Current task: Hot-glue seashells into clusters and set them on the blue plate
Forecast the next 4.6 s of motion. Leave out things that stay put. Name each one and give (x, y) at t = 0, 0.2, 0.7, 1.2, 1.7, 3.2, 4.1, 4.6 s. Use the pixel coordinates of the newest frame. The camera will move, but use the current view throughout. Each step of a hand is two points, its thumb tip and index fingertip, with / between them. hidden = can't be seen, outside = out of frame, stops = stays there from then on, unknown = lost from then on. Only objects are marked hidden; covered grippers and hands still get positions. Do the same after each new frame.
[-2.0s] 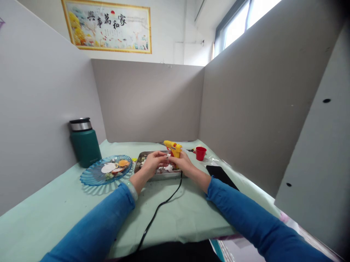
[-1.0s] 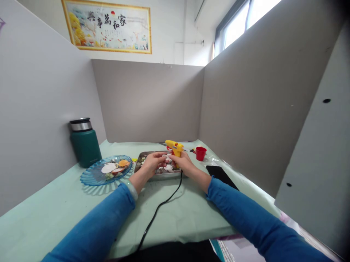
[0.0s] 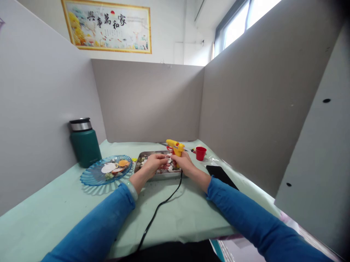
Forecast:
yellow hot glue gun: (176, 146) (177, 146) (177, 146) (178, 146) (178, 146) (168, 154) (171, 151) (172, 151)
small white seashell cluster: (169, 157) (169, 157) (169, 159) (169, 158) (168, 156) (155, 150) stops
left hand: (172, 160)/(170, 159) (172, 158)/(170, 159) (172, 161)/(169, 159) (172, 161)/(170, 157) (171, 156)/(169, 157) (158, 148)/(155, 148) stops

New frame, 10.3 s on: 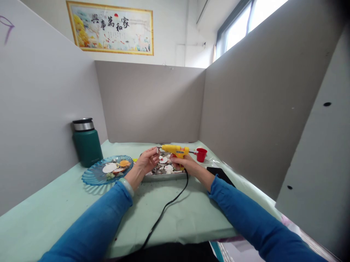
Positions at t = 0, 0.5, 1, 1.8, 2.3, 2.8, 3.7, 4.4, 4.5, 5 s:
yellow hot glue gun: (177, 150) (175, 151) (176, 151) (168, 159) (178, 145) (176, 145) (177, 145) (175, 147) stops
small white seashell cluster: (158, 151) (157, 149) (157, 150) (155, 149) (159, 153) (164, 156) (166, 156) stops
left hand: (160, 150)/(157, 151) (158, 149)/(156, 150) (159, 150)/(156, 151) (156, 148)/(153, 150) (162, 152)/(159, 153) (166, 156)/(164, 156) (166, 155)/(165, 156) (169, 158)/(166, 160) stops
right hand: (170, 159)/(172, 160) (169, 160)/(171, 160) (170, 160)/(171, 160) (170, 170)/(170, 163) (170, 155)/(173, 152) (168, 157)/(170, 152) (170, 155)/(171, 150) (168, 158)/(169, 155) stops

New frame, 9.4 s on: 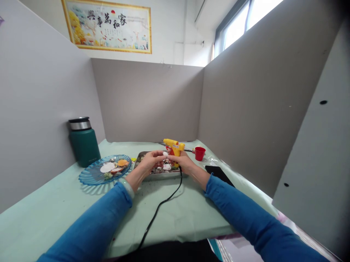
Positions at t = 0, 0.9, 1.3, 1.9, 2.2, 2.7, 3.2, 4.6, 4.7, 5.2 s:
left hand: (168, 157)/(166, 154) (168, 161)/(165, 159) (167, 161)/(166, 159) (167, 161)/(166, 158) (170, 160)/(165, 156) (168, 160)/(166, 155) (169, 157)/(166, 157) (127, 151)/(123, 155) (137, 151)/(134, 156) (153, 168)/(155, 166)

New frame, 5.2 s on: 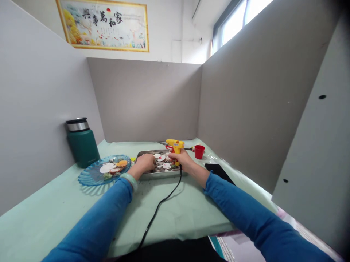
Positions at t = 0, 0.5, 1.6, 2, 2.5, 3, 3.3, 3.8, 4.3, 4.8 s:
left hand: (152, 168)/(155, 165) (159, 162)/(159, 160) (138, 150)/(139, 150) (144, 168)/(146, 169) (143, 171)/(149, 172) (145, 172)/(150, 171) (152, 169)/(158, 168) (154, 163)/(159, 162) (162, 157)/(164, 155) (166, 157)/(162, 155)

